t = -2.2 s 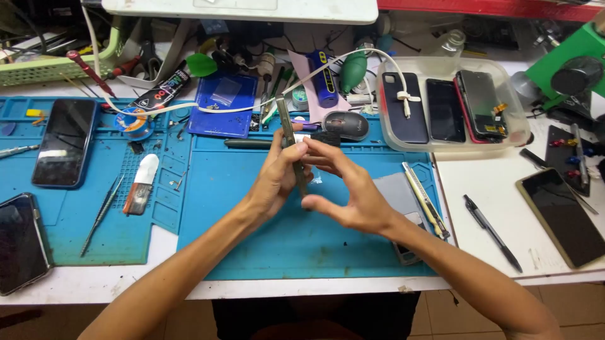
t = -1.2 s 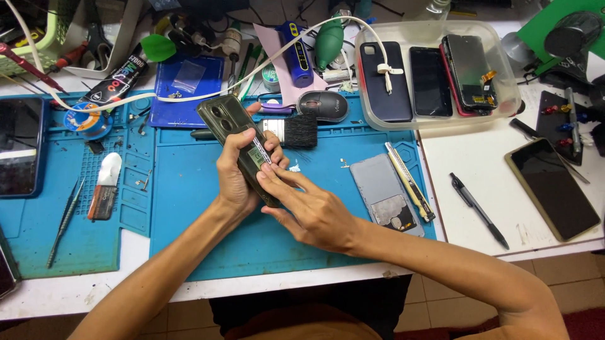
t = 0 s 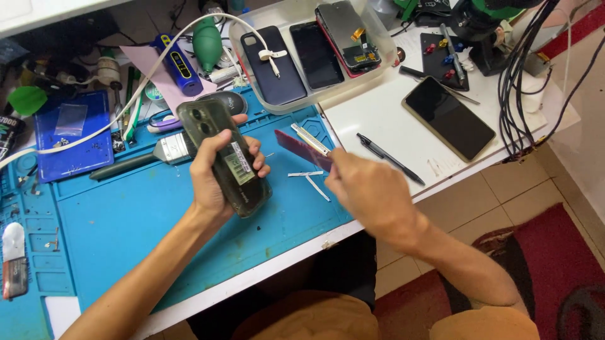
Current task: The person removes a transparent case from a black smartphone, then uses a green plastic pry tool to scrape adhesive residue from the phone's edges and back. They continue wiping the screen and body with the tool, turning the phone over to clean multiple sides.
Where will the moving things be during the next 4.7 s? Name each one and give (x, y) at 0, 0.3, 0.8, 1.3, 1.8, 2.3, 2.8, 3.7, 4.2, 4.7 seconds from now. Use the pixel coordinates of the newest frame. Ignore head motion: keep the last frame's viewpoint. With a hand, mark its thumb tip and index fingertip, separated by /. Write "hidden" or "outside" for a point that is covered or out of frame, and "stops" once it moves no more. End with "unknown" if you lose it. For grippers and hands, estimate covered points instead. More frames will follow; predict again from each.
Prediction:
black smartphone: (223, 156) (201, 164) (154, 183) (131, 191) (138, 188) (135, 179) (137, 180) (131, 186) (138, 179) (139, 179)
transparent phone case: (223, 156) (201, 164) (154, 183) (131, 191) (138, 188) (135, 179) (137, 180) (131, 186) (138, 179) (139, 179)
grey phone back cover: (302, 150) (335, 16) (346, 29) stops
left hand: (224, 129)/(248, 121) (196, 137)/(220, 125) (134, 158)/(162, 149) (109, 155)/(151, 166) (125, 149)/(158, 167) (110, 155)/(157, 124) (110, 152)/(162, 145) (132, 177)/(133, 143) (135, 166)/(140, 141) (151, 173)/(150, 145)
right hand: (336, 169)/(335, 167) (357, 37)/(353, 28) (198, 195)/(183, 158) (176, 237)/(147, 204) (187, 231)/(153, 201) (177, 241)/(148, 213) (193, 213)/(166, 192) (191, 211)/(194, 190) (189, 207)/(198, 179) (191, 205)/(200, 178)

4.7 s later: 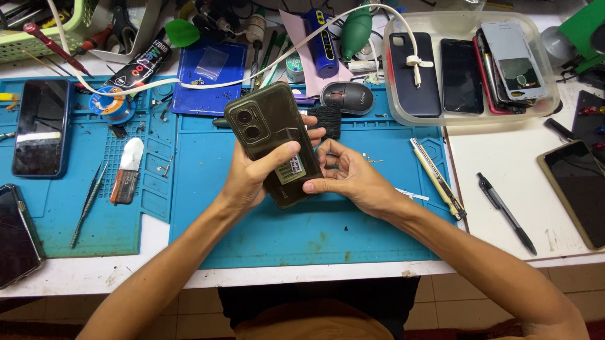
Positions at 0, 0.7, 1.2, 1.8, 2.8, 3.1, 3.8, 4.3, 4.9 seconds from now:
black smartphone: (276, 144) (285, 143) (275, 138) (263, 146) (291, 159) (299, 171) (296, 169) (296, 169) (318, 175)
transparent phone case: (276, 144) (284, 143) (274, 137) (263, 146) (294, 145) (413, 89) (517, 181) (504, 173) (504, 173)
black pen: (506, 212) (506, 212) (506, 212) (506, 212) (506, 212) (506, 212) (506, 212) (501, 210) (500, 177)
left hand: (303, 147)/(306, 119) (313, 148)/(315, 124) (302, 142)/(298, 107) (281, 148)/(261, 94) (248, 111)/(276, 88) (283, 122)/(308, 94) (270, 117)/(317, 106) (270, 119)/(313, 105) (294, 127)/(330, 115)
right hand: (304, 185)/(317, 162) (311, 165)/(326, 154) (294, 194)/(311, 140) (282, 205)/(273, 173) (314, 179)/(312, 166) (468, 82)/(475, 59) (555, 195)/(590, 167) (506, 230)/(507, 211) (432, 199)/(445, 177)

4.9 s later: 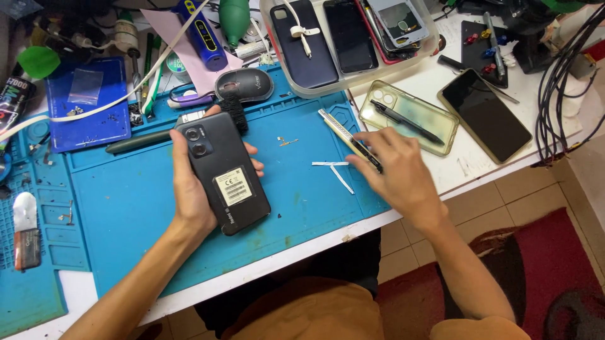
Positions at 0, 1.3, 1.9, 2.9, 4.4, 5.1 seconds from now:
black smartphone: (223, 173) (198, 152) (187, 175) (186, 176) (157, 169) (168, 168)
yellow utility knife: (350, 140) (255, 45) (240, 66) stops
left hand: (172, 132)/(219, 108) (132, 116)/(187, 80) (125, 135)/(174, 110) (136, 131)/(166, 110) (110, 127)/(131, 113) (127, 116)/(152, 115)
right hand: (346, 162)/(354, 136) (275, 76)/(263, 63) (224, 102)/(219, 95) (203, 200)/(187, 166) (205, 213)/(215, 212) (202, 216)/(203, 209)

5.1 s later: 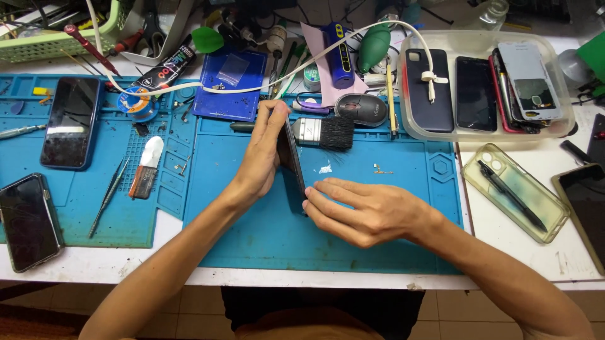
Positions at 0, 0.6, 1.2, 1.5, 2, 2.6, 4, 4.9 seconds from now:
black smartphone: (294, 161) (294, 165) (272, 143) (271, 143) (275, 139) (280, 149) (270, 151) (298, 171)
left hand: (277, 106)/(289, 111) (275, 111)/(281, 120) (233, 108)/(236, 109) (228, 110)/(229, 113) (283, 117)/(241, 105) (283, 129)/(249, 106) (280, 138)/(297, 116) (317, 156)/(324, 147)
right hand: (315, 214)/(314, 207) (308, 222)/(317, 213) (310, 180)/(317, 162) (319, 166)/(319, 161) (328, 165)/(327, 167) (325, 168)/(326, 174) (314, 182)/(317, 178) (302, 193)/(308, 153)

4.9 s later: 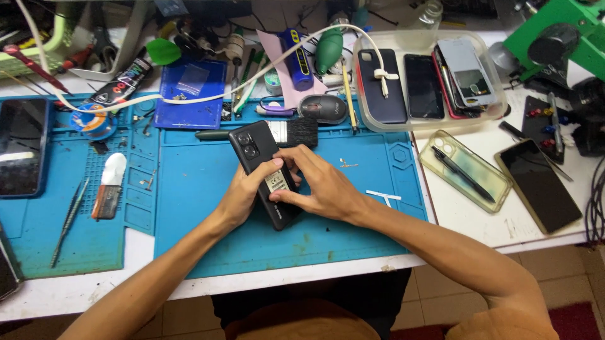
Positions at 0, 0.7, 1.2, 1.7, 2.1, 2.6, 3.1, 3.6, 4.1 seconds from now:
black smartphone: (267, 175) (254, 172) (89, 208) (70, 189) (104, 125) (209, 167) (279, 146) (283, 150) (271, 151)
green plastic pry tool: (163, 51) (163, 51) (163, 51) (154, 49) (196, 84) (268, 144) (304, 198) stops
left hand: (284, 159)/(290, 150) (265, 143)/(270, 143) (76, 169)/(106, 167) (28, 155)/(99, 163) (41, 87)/(127, 96) (160, 122)/(227, 124) (300, 173)/(280, 98) (287, 150)/(266, 116) (275, 157)/(224, 95)
right hand: (273, 196)/(274, 156) (255, 171)/(259, 145) (89, 195)/(89, 180) (179, 65)/(157, 53) (181, 60)/(162, 46) (245, 141)/(266, 137) (318, 137)/(294, 147) (304, 162)/(303, 150) (297, 171)/(299, 159)

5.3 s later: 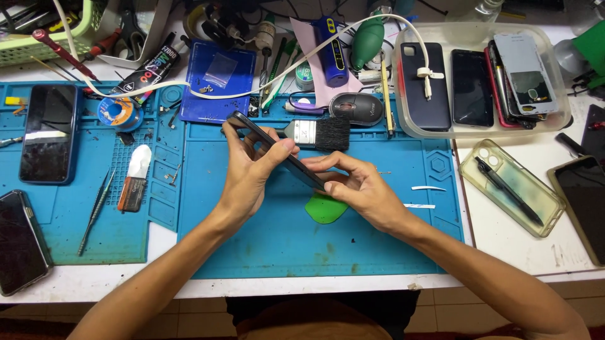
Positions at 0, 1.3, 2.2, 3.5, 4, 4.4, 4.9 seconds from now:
black smartphone: (281, 153) (276, 156) (272, 156) (265, 151) (264, 156) (269, 160) (277, 165)
left hand: (291, 142)/(255, 120) (283, 143)/(248, 126) (276, 137)/(240, 129) (268, 126)/(240, 122) (269, 130)/(240, 124) (273, 132)/(249, 128) (281, 133)/(261, 130)
right hand: (322, 185)/(309, 167) (317, 188)/(304, 167) (323, 180)/(308, 163) (318, 186)/(311, 183) (316, 192)/(312, 192) (315, 199)/(319, 196) (318, 189)/(319, 195)

